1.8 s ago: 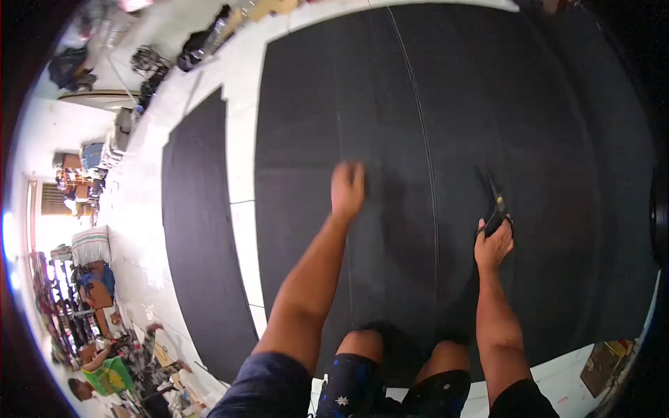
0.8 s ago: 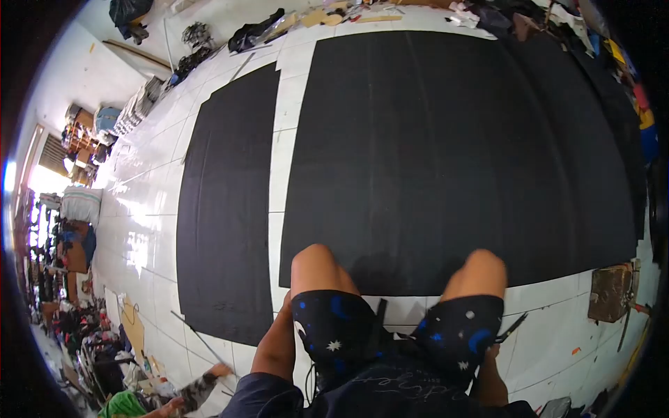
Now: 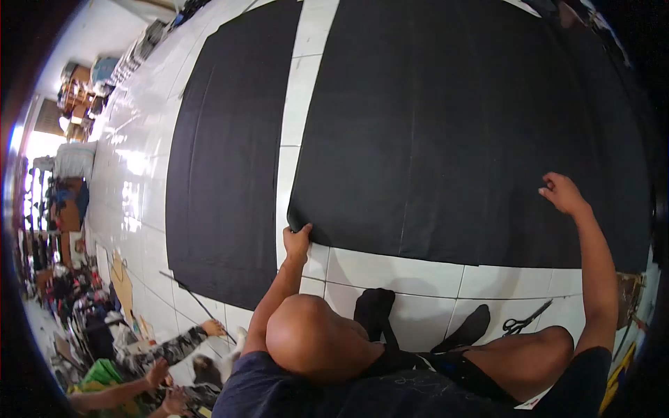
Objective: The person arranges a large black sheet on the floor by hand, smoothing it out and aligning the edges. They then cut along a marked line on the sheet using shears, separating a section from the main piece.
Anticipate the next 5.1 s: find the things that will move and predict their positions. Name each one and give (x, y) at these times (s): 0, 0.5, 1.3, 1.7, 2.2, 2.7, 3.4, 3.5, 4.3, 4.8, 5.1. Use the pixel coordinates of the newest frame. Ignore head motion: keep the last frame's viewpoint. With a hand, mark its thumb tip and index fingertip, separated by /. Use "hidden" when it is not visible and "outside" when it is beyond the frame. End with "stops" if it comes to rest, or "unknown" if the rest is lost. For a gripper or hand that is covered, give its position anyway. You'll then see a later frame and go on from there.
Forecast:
black panel with chalk line: (392, 125) (379, 115) (309, 145) (294, 154) (280, 165) (247, 162) (231, 153) (229, 155) (234, 139) (243, 130) (243, 130)
large black sheet: (565, 136) (565, 136) (565, 136) (565, 136) (565, 136) (565, 136) (565, 136) (565, 136) (565, 136) (589, 156) (603, 172)
left hand: (309, 225)/(299, 226) (260, 198)/(251, 194) (227, 299)/(222, 296) (268, 322)/(263, 319) (277, 354)/(276, 352) (214, 284)/(214, 283) (218, 277)/(210, 282) (225, 284)/(214, 288) (272, 208)/(265, 198) (446, 187)/(439, 176) (522, 164)/(494, 176)
right hand: (543, 191)/(547, 178) (450, 192)/(470, 181) (387, 222)/(400, 213) (379, 228)/(386, 212) (358, 224)/(367, 212) (308, 150)/(310, 141) (485, 240)/(484, 231) (484, 241)/(485, 230) (529, 262)/(534, 249) (525, 253)/(526, 241) (538, 233)/(540, 226)

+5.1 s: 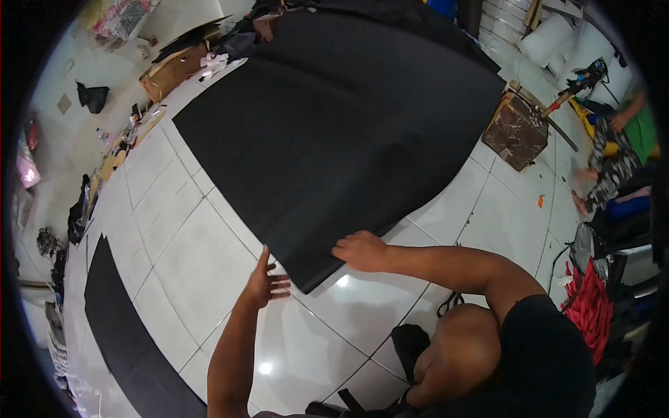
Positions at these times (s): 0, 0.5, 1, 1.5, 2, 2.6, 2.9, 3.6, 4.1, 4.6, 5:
black panel with chalk line: (123, 340) (123, 340) (123, 340) (123, 340) (123, 340) (123, 340) (123, 340) (123, 340) (134, 417) (132, 413) (131, 412)
large black sheet: (340, 131) (325, 130) (288, 185) (260, 222) (235, 241) (241, 276) (248, 294) (196, 324) (139, 316) stops
left hand: (266, 248)/(277, 267) (204, 257)/(201, 253) (204, 371)/(203, 370) (213, 392)/(208, 389) (217, 393)/(206, 391) (223, 400)/(213, 397) (223, 400)/(214, 397) (222, 401)/(213, 399) (215, 415)/(204, 415) outside (185, 392)/(191, 395)
right hand: (347, 261)/(342, 255) (377, 172)/(369, 165) (376, 233)/(367, 229) (381, 254)/(372, 250) (402, 253)/(382, 232) (407, 256)/(386, 242) (399, 257)/(382, 238) (387, 259)/(381, 241) (384, 260)/(379, 241) (382, 259)/(380, 241) (309, 276)/(315, 262)

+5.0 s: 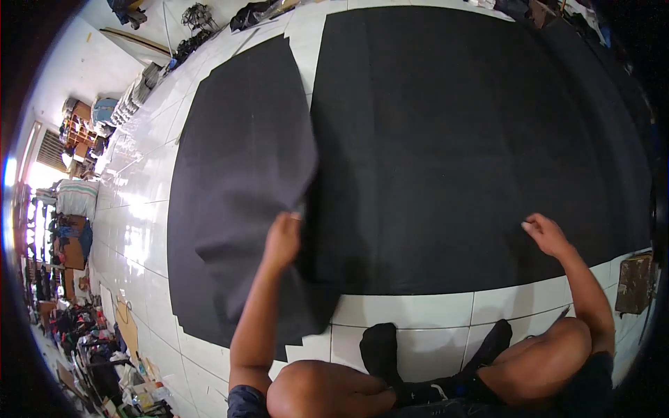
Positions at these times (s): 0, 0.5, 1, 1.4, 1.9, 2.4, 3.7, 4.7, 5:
black panel with chalk line: (251, 188) (350, 198) (394, 180) (390, 162) (387, 161) (389, 164) (397, 151) (392, 156) (404, 198)
left hand: (294, 216)/(293, 224) (299, 228)/(288, 226) (306, 244)/(304, 246) (305, 189)/(292, 191) (295, 234)/(291, 235) (297, 234)/(291, 232) (313, 173)/(303, 172) (306, 244)/(294, 234) (306, 241)/(294, 233)
right hand: (525, 227)/(528, 221) (448, 244)/(454, 238) (491, 246)/(497, 240) (479, 160)/(499, 151) (486, 240)/(505, 236) (489, 227)/(494, 226) (486, 204)/(499, 200) (495, 235)/(500, 232) (492, 238)/(502, 233)

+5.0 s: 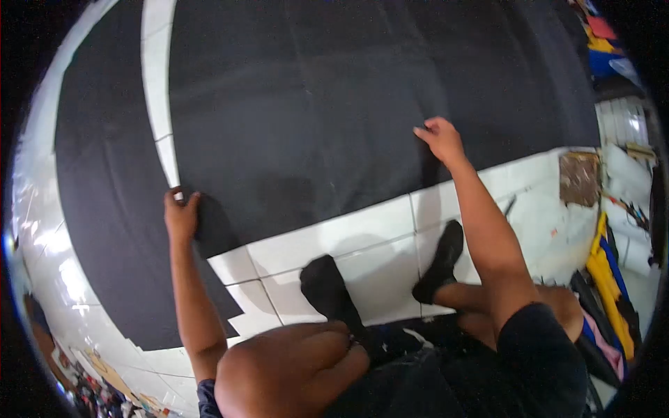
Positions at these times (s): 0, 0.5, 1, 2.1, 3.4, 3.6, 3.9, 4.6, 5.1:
black panel with chalk line: (293, 99) (296, 102) (295, 106) (286, 97) (286, 55) (288, 58) (283, 56) stops
left hand: (194, 194)/(178, 190) (190, 217)/(188, 216) (193, 226)/(188, 216) (210, 256)/(199, 247) (203, 248)/(201, 246) stops
right hand: (417, 129)/(428, 123) (417, 130)/(427, 134) (416, 133)/(428, 136) (418, 130)/(427, 135) (420, 129)/(429, 137) (422, 128)/(427, 135) (421, 129)/(428, 137) (422, 126)/(430, 137) (414, 119)/(426, 114)

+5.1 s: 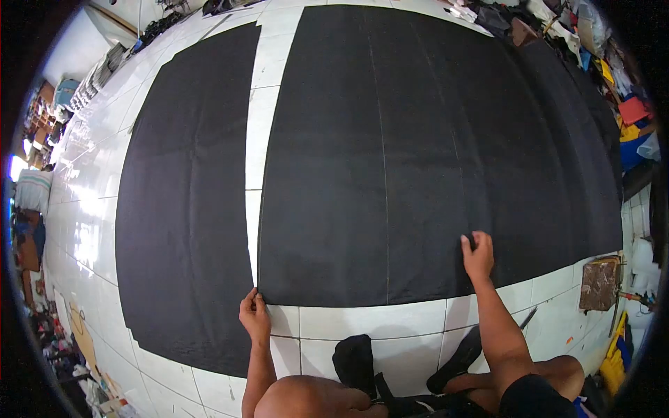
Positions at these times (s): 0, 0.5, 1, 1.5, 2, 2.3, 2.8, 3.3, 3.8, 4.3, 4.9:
black-handled shears: (527, 320) (527, 320) (527, 320) (527, 320) (545, 318) (537, 322) (529, 323) (509, 313) (503, 310) (501, 305) (497, 307)
black panel with chalk line: (366, 154) (372, 166) (389, 182) stops
left hand: (259, 295)/(255, 289) (261, 295)/(256, 290) (354, 259)/(359, 241) (443, 299)/(451, 281) (456, 296)/(462, 284) (455, 294)/(462, 285) (457, 296)/(461, 290) (460, 296)/(465, 288) (464, 295)/(468, 288) stops
right hand: (463, 237)/(473, 233) (464, 245)/(465, 226) (531, 276)/(532, 264) (477, 290)/(480, 273) (514, 335)/(517, 337) (504, 347)/(508, 348) (497, 346)/(500, 345) (476, 354)/(477, 351) (533, 363)/(521, 364) (470, 340)/(467, 345) (465, 341)/(466, 348)

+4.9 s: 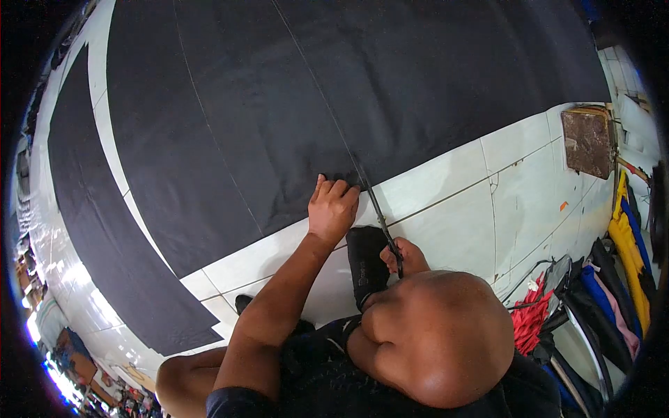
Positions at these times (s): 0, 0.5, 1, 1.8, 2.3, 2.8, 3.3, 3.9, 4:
black-handled shears: (382, 219) (378, 210) (373, 200) (364, 178) (356, 164) (349, 145) (350, 143) (334, 116) (330, 107)
left hand: (354, 195)/(357, 189) (353, 194)/(356, 189) (353, 195)/(355, 190) (351, 196)/(353, 192) (354, 211)/(356, 192) (353, 215)/(356, 195) (360, 217)/(360, 194) stops
right hand: (380, 253)/(390, 259) (377, 245)/(385, 250) (372, 233)/(381, 240) (359, 210)/(375, 219) (351, 190)/(369, 203) (343, 171)/(366, 185) (345, 168)/(366, 185) (325, 131)/(346, 150) (321, 121)/(343, 141)

